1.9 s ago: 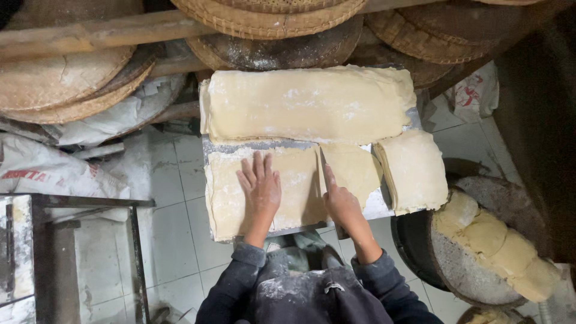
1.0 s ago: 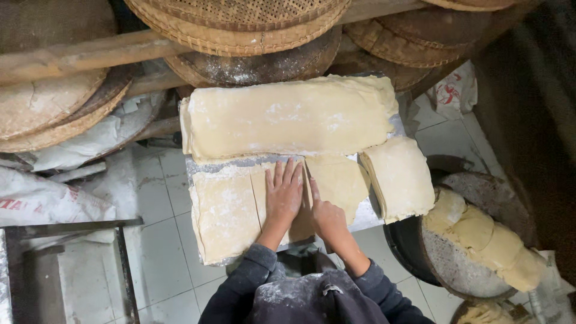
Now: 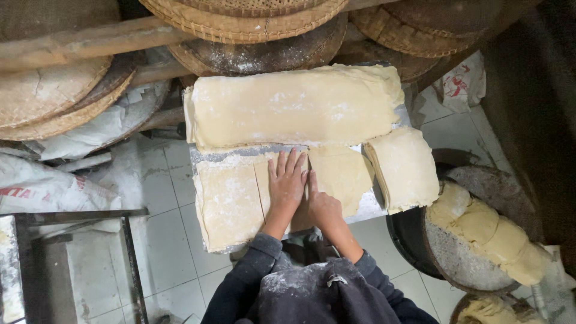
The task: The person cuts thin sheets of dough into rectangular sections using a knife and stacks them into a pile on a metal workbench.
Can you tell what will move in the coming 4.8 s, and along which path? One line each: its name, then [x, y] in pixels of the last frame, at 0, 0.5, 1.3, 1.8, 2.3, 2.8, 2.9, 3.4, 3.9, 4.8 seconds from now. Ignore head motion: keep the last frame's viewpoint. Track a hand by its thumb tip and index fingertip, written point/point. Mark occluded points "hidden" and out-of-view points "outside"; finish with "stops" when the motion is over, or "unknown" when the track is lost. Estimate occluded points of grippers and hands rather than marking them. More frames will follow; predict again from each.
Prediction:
metal kitchen knife: [312, 189] [315, 201] [323, 241] [325, 245] [341, 249] [319, 221] [319, 219] [320, 214] [314, 190] [324, 227]
right hand: [314, 201]/[317, 171] [318, 218]/[321, 185] [316, 271]/[329, 234] [335, 275]/[330, 238] [356, 263]/[342, 228] [325, 238]/[329, 207] [325, 237]/[329, 206] [327, 233]/[327, 202] [317, 197]/[319, 169] [330, 248]/[329, 213]

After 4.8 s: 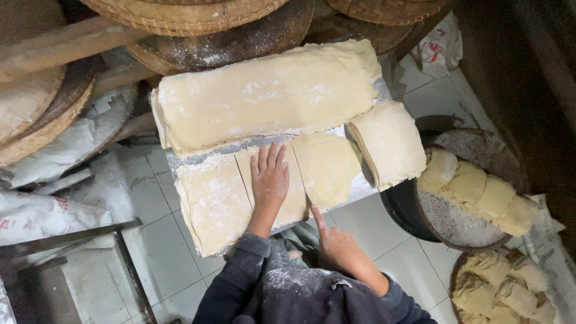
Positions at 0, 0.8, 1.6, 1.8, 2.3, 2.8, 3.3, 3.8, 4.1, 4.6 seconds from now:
metal kitchen knife: [317, 217] [327, 247] [323, 150] [295, 122] [264, 105] [269, 109] stops
rectangular dough piece: [272, 185] [272, 185] [272, 185] [272, 185] [272, 185] [283, 205] [351, 217] [390, 142] stops
left hand: [287, 166]/[282, 146] [284, 165]/[279, 146] [268, 162]/[251, 147] [266, 164]/[253, 158] [248, 177]/[237, 162] [268, 208]/[270, 196] [335, 220]/[334, 207] [371, 125]/[363, 122] [377, 138]/[363, 132] [353, 154]/[346, 155]
right hand: [324, 239]/[319, 204] [341, 265]/[324, 229] [324, 156]/[329, 154] [295, 126]/[300, 123] [269, 110]/[263, 93] [299, 188]/[289, 180] [386, 220]/[372, 205] [399, 119]/[411, 105] [403, 150]/[419, 138] [393, 155]/[407, 143]

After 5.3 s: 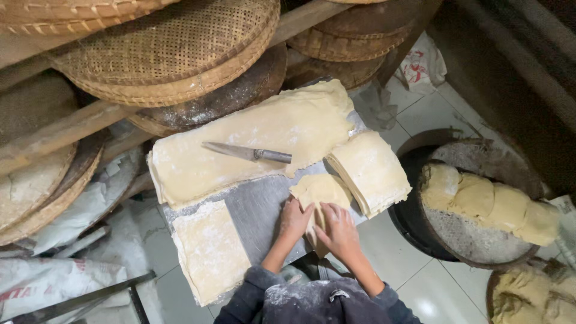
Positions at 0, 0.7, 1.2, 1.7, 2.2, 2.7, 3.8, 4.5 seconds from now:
dough piece with rounded ragged edge: [321, 205] [387, 142] [375, 165] [374, 168] [374, 168] [374, 168] [374, 168] hidden
floury rectangular dough piece: [211, 251] [211, 251] [211, 251] [211, 251] [211, 253] [206, 250] [254, 250] [377, 161]
left hand: [314, 205]/[304, 200] [374, 141]/[369, 137] [350, 152]/[337, 150] [341, 155]/[334, 150] [206, 258]/[181, 255] [208, 265]/[171, 264] [244, 264]/[241, 247] [375, 174]/[363, 169]
right hand: [316, 228]/[323, 204] [393, 179]/[393, 158] [372, 186]/[371, 162] [373, 202]/[368, 176] [271, 253]/[266, 241] [242, 269]/[239, 250] [266, 248]/[260, 242] [402, 162]/[398, 157]

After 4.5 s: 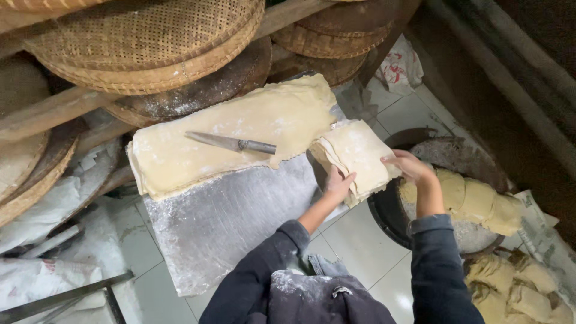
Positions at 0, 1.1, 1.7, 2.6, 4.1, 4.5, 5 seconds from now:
metal kitchen knife: [233, 144] [233, 144] [233, 144] [225, 148] [349, 157] stops
long dough sheet: [236, 136] [236, 136] [236, 136] [236, 136] [234, 137] [241, 134] [240, 122]
left hand: [356, 171]/[345, 167] [331, 166]/[329, 170] [331, 169]/[328, 170] [154, 172]/[129, 180] [153, 157]/[147, 155] [162, 136]/[153, 137] [172, 86]/[175, 91]
right hand: [382, 159]/[378, 155] [347, 188]/[355, 166] [352, 194]/[350, 172] [251, 163]/[249, 147] [369, 184]/[381, 172] [339, 201]/[344, 188] [307, 210]/[304, 195]

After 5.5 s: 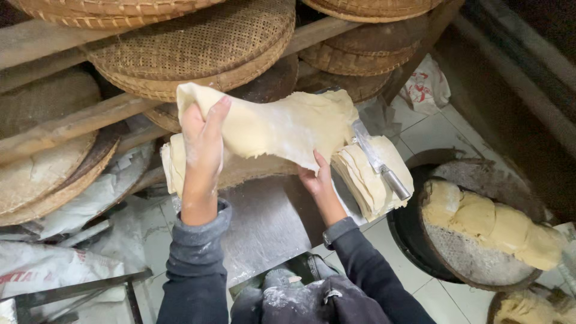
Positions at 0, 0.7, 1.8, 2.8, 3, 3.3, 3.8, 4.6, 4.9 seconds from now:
long dough sheet: [273, 126] [240, 100] [250, 227] [240, 226] [241, 226] [241, 226] [228, 226] [245, 219] [245, 219]
left hand: [225, 100]/[230, 105] [156, 68]/[160, 75] [166, 269]/[165, 269] [172, 274]/[168, 278] [173, 273]/[168, 272] [172, 271]/[169, 272] [143, 265]/[137, 268] [176, 248]/[163, 243] [259, 212]/[251, 195]
right hand: [317, 149]/[307, 144] [328, 92]/[323, 89] [319, 233]/[319, 234] [314, 171]/[322, 167] [313, 173]/[325, 169] [308, 177]/[323, 177] [288, 204]/[295, 182] [346, 180]/[354, 163] [376, 171]/[386, 156]

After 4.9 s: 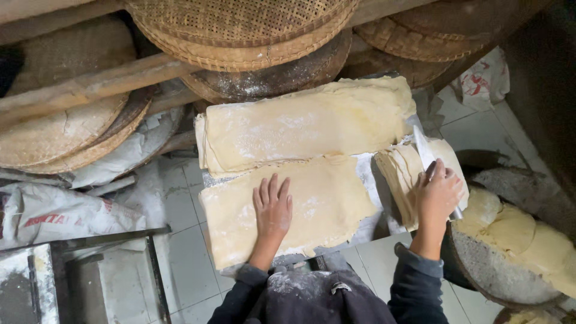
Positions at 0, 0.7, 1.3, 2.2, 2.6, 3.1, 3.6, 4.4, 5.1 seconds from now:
metal kitchen knife: [435, 171] [318, 203] [307, 201] [303, 201] [304, 212] [312, 230] [331, 259] [308, 205] [320, 231]
left hand: [291, 197]/[285, 178] [300, 187]/[295, 165] [289, 187]/[289, 165] [292, 186]/[290, 165] [296, 184]/[294, 165] [302, 183]/[300, 165] [297, 185]/[293, 165] stops
right hand: [423, 175]/[439, 161] [311, 205]/[318, 176] [306, 201]/[309, 171] [306, 206]/[307, 177] [309, 227]/[311, 194] [317, 255]/[318, 221] [340, 290]/[335, 251] [311, 218]/[311, 188] [331, 252]/[323, 219]

